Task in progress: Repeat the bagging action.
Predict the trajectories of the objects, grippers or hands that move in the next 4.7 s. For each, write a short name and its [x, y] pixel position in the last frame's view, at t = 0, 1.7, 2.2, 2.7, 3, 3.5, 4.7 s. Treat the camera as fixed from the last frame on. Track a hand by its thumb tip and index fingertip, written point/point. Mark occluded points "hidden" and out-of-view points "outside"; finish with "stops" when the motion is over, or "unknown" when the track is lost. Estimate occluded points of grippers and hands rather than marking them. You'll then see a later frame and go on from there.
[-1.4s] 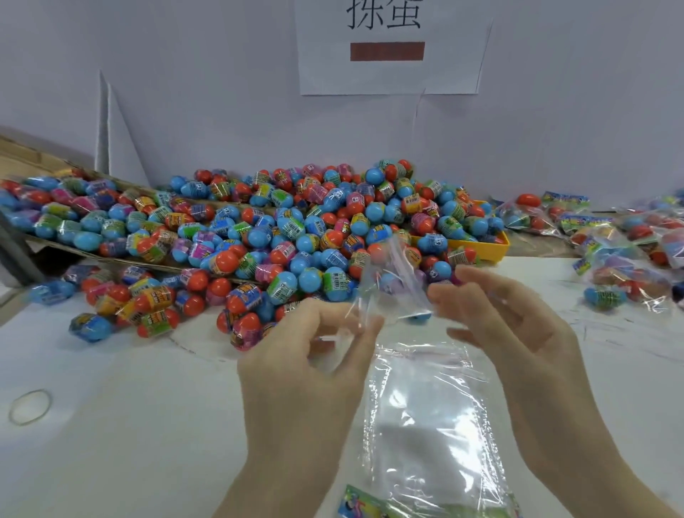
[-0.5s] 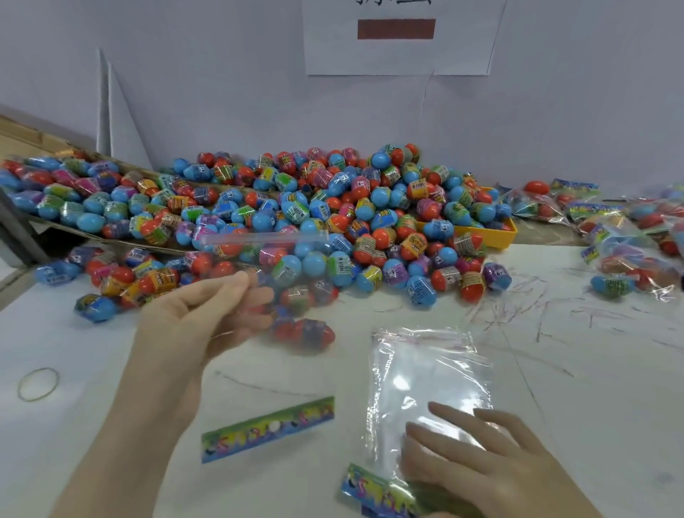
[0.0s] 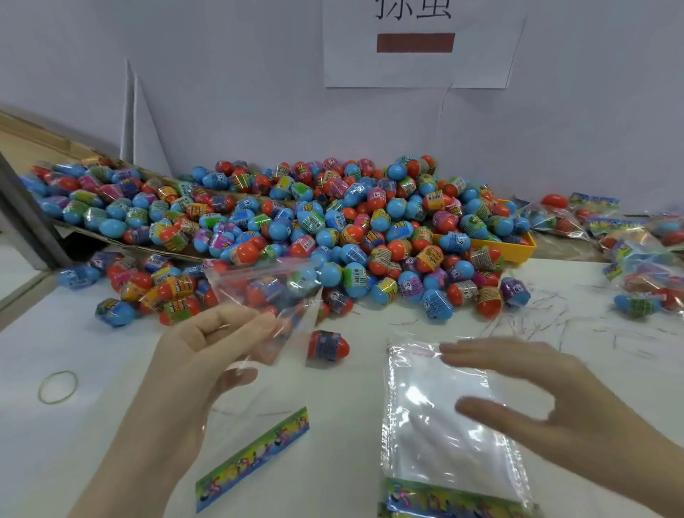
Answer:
clear plastic bag with colorful header: [259, 368] [349, 361] [340, 382] [334, 397] [331, 405] [311, 382] [350, 383]
red toy egg with dark blue label: [328, 346] [361, 339] [336, 391] [317, 430] [307, 449] [294, 408] [333, 402]
blue toy egg with green label: [356, 280] [356, 280] [356, 280] [356, 280] [356, 280] [372, 255] [375, 314]
left hand: [274, 322]/[278, 319] [406, 396]/[406, 298] unknown
right hand: [464, 427]/[425, 356] [367, 370]/[329, 319] unknown

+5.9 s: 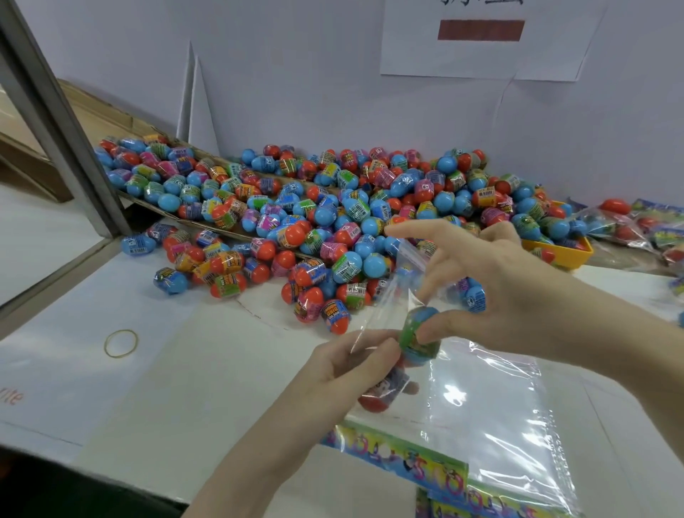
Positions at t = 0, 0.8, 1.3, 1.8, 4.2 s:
clear plastic bag with colorful header: [401, 368] [365, 292] [331, 302] [316, 333] [382, 377]
red toy egg with dark blue label: [383, 389] [354, 324] [315, 328] [305, 354] [368, 421]
blue toy egg with green label: [420, 334] [387, 288] [348, 290] [331, 312] [412, 389]
blue toy egg with blue label: [471, 295] [471, 295] [471, 295] [471, 295] [361, 363]
left hand: [397, 344]/[420, 336] [355, 304]/[351, 271] [314, 304]/[312, 271] [301, 330]/[320, 308] [395, 395]/[401, 356]
right hand: [399, 337]/[365, 257] [421, 286]/[380, 335] [562, 361]/[490, 308] [506, 267]/[512, 271] [394, 232]/[381, 239]

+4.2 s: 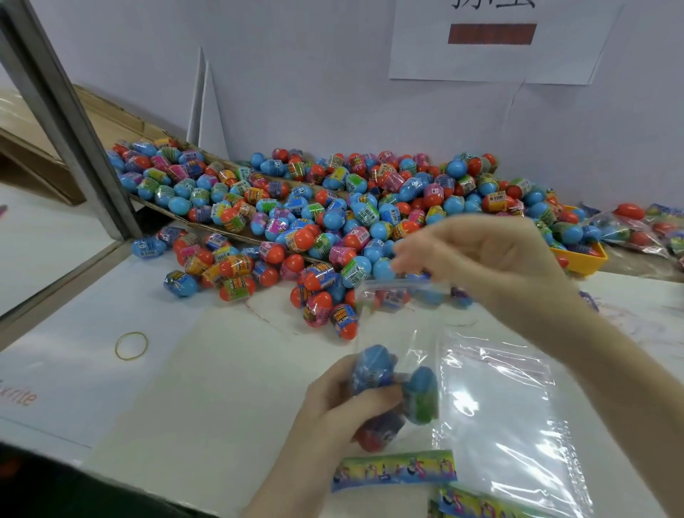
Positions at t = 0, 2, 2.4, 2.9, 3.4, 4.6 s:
clear plastic bag with colorful header: [393, 385] [394, 377] [389, 379] [388, 384] [386, 386] [388, 404]
red toy egg with dark blue label: [379, 429] [380, 408] [377, 413] [372, 416] [370, 420] [361, 436]
blue toy egg with green label: [421, 395] [418, 391] [415, 405] [413, 406] [410, 415] [408, 415]
blue toy egg with blue label: [373, 371] [374, 360] [373, 366] [369, 379] [365, 379] [373, 395]
red toy egg with blue label: [344, 320] [414, 353] [413, 351] [415, 360] [405, 372] [400, 391]
left hand: [407, 404]/[412, 364] [399, 368]/[407, 332] [392, 364]/[404, 336] [383, 354]/[395, 333] [368, 345]/[391, 330] [370, 330]/[392, 348]
right hand: [408, 238]/[394, 246] [396, 350]/[396, 278] [384, 381]/[390, 353] [389, 362]/[395, 354] [398, 349]/[390, 330] [379, 287]/[396, 314]

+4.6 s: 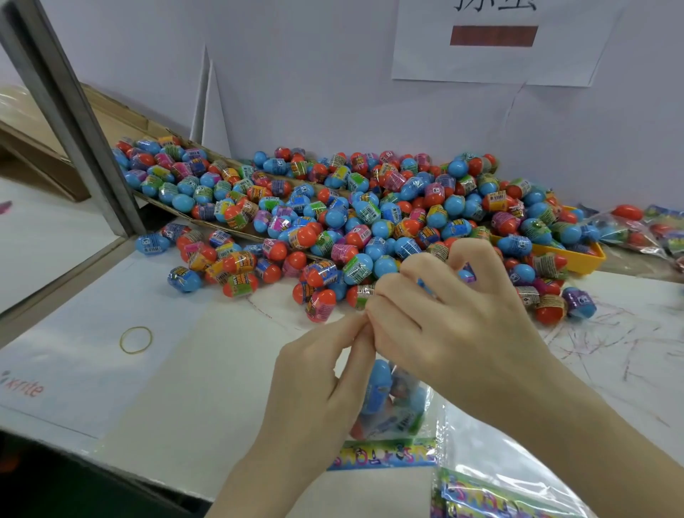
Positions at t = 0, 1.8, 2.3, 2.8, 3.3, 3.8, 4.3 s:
clear plastic bag with colorful header: [390, 395] [394, 391] [393, 381] [392, 373] [392, 366] [388, 377] [391, 382]
red toy egg with dark blue label: [363, 425] hidden hidden hidden [378, 392] [373, 404] [378, 407]
blue toy egg with green label: [409, 406] [407, 412] [411, 402] [413, 394] [416, 387] [412, 396] [418, 399]
blue toy egg with blue label: [375, 387] [375, 399] [374, 385] [374, 373] [374, 363] [367, 366] [369, 367]
red toy egg with blue label: [402, 381] [403, 376] [405, 368] [407, 361] [408, 354] [402, 362] [408, 364]
thin adhesive backing strip: [370, 312] [422, 298] hidden hidden hidden hidden hidden
left hand: [373, 323]/[394, 341] [375, 341]/[403, 325] unknown
right hand: [382, 282]/[398, 308] [456, 238]/[452, 253] unknown

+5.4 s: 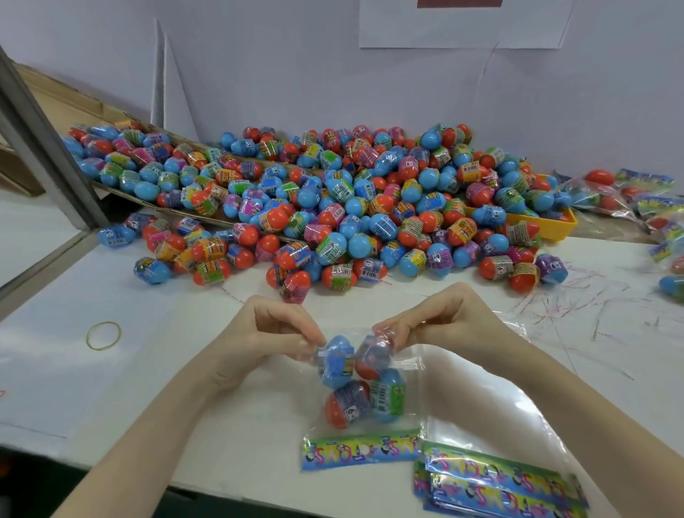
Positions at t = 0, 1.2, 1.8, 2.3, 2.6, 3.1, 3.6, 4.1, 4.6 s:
clear plastic bag with colorful header: [361, 393] [364, 387] [469, 377] hidden hidden hidden hidden hidden hidden
clear plastic bag with colorful header: hidden hidden hidden [493, 401] [484, 403] [505, 361] [487, 354] [480, 314] [429, 345]
red toy egg with dark blue label: [348, 405] [348, 402] [445, 381] hidden hidden hidden hidden hidden hidden
blue toy egg with green label: [388, 394] [389, 399] [500, 387] hidden hidden hidden hidden hidden hidden
blue toy egg with blue label: [336, 361] [337, 359] [431, 330] hidden hidden hidden hidden hidden hidden
red toy egg with blue label: [374, 355] [377, 358] [482, 334] hidden hidden hidden hidden hidden hidden
left hand: [312, 357]/[323, 348] [330, 384]/[331, 311] [365, 385]/[388, 357] [429, 350]/[409, 376] [447, 346]/[425, 355] [516, 342]/[469, 302] [507, 305]/[501, 300] [454, 279]/[440, 286] [436, 292]/[400, 260]
right hand: [402, 346]/[400, 352] [375, 388]/[355, 317] [498, 369]/[471, 345] [519, 339]/[510, 300] [484, 358]/[498, 307] [539, 290]/[525, 289] [512, 345]/[474, 314] [589, 334]/[478, 267] [449, 354]/[426, 335]

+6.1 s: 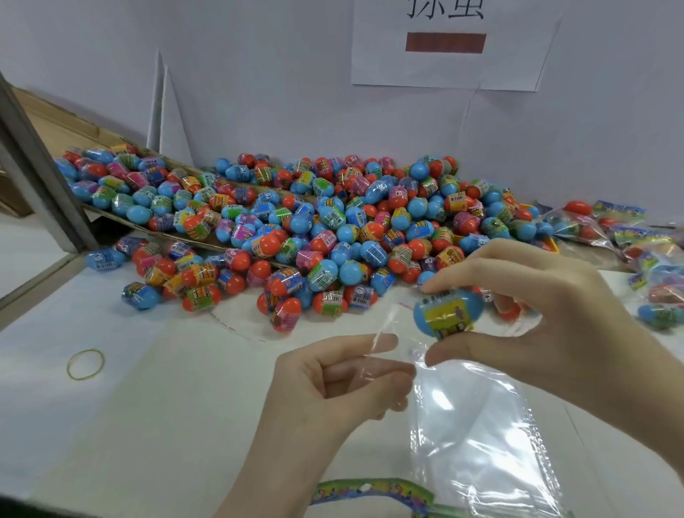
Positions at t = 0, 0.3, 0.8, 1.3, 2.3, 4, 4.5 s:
clear plastic bag with colorful header: [385, 406] [388, 403] [391, 402] [393, 406] [393, 450] [399, 413] [404, 438]
blue toy egg with yellow label: [449, 313] [441, 338] [433, 351] [411, 354] [392, 442] [381, 416] [383, 444]
blue toy egg with purple label: [430, 285] [430, 285] [430, 285] [430, 285] [430, 285] [427, 353] [414, 383]
left hand: [440, 400]/[414, 325] [453, 397]/[419, 322] [456, 389]/[435, 320] [443, 396]/[451, 344] [433, 420]/[437, 378] [428, 411]/[428, 342] [424, 395]/[433, 365]
right hand: [417, 377]/[409, 307] [432, 408]/[391, 332] [409, 410]/[430, 336] [421, 446]/[397, 344] [402, 418]/[396, 404] [411, 357]/[376, 343] unknown

